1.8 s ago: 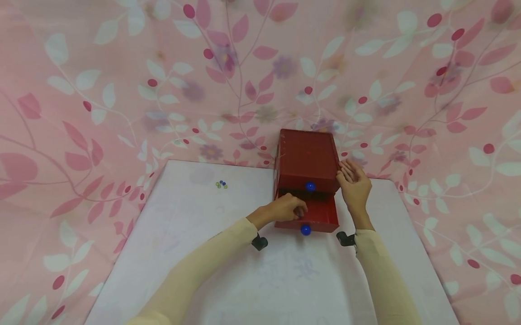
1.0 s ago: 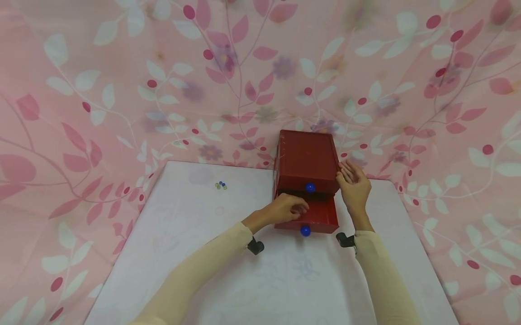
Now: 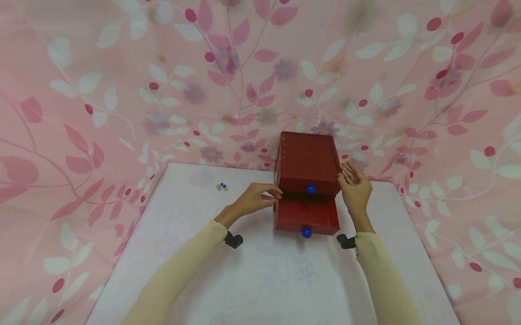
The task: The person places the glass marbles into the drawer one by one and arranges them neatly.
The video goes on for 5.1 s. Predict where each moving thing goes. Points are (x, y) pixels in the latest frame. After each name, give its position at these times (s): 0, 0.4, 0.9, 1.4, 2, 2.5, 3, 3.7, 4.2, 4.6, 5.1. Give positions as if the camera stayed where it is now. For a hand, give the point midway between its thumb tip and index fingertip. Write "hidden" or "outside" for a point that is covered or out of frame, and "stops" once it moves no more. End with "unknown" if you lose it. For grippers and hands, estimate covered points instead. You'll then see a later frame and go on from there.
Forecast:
yellowish glass marble: (220, 189) (220, 189) hidden hidden hidden (219, 189) (219, 189) (220, 188) (220, 188) (225, 189) (231, 189)
left hand: (277, 199) (253, 193) (234, 190) (224, 188) (218, 188) (217, 188) (218, 188) (218, 190) (217, 190) (222, 191) (231, 190)

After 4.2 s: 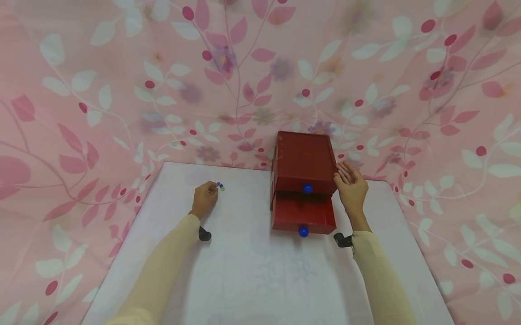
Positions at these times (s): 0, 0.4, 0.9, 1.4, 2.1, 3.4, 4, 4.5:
yellowish glass marble: (217, 188) (222, 188) (228, 189) (235, 189) (241, 189) (256, 192) (268, 194) (278, 197)
left hand: (214, 190) (219, 191) (227, 189) (232, 188) (239, 187) (254, 189) (267, 192) (277, 195)

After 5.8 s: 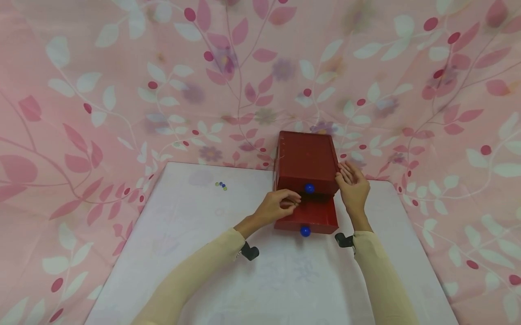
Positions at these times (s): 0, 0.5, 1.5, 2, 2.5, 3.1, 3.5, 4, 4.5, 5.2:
left hand: (297, 205) (299, 208) (302, 217) (302, 218) (304, 217) (301, 213) (295, 210) (276, 203) (256, 201) (233, 190)

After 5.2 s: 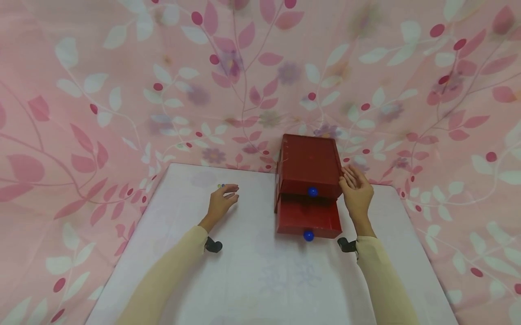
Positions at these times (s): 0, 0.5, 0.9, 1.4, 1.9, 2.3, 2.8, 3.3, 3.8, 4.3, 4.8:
yellow-green glass marble: (228, 190) (228, 190) (228, 190) (229, 191) (230, 192) (229, 192) (229, 192) (232, 192) (237, 192) (245, 191) (255, 189)
left hand: (235, 192) (225, 190) (226, 190) (227, 192) (228, 194) (227, 195) (226, 195) (229, 194) (235, 191) (244, 189) (252, 187)

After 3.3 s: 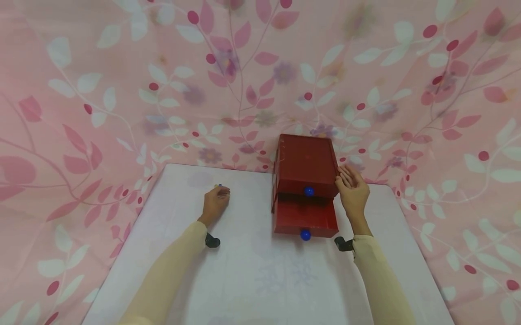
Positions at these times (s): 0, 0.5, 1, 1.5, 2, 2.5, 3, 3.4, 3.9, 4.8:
yellow-green glass marble: (229, 192) (234, 192) (242, 191) (252, 189) (262, 191) (271, 193) (281, 198) (290, 203) (297, 207) (303, 218)
left hand: (226, 195) (232, 191) (241, 189) (249, 187) (260, 189) (269, 192) (279, 196) (286, 202) (293, 208) (302, 219)

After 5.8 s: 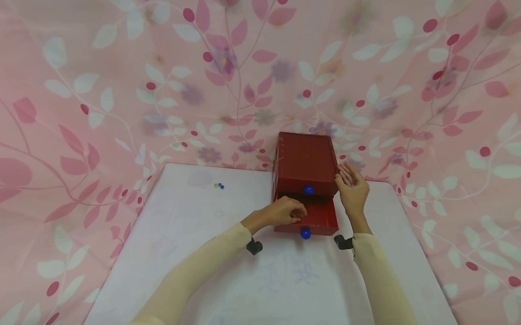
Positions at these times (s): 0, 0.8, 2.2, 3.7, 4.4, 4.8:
left hand: (301, 219) (301, 220) (291, 206) (226, 183) (212, 184) (211, 184)

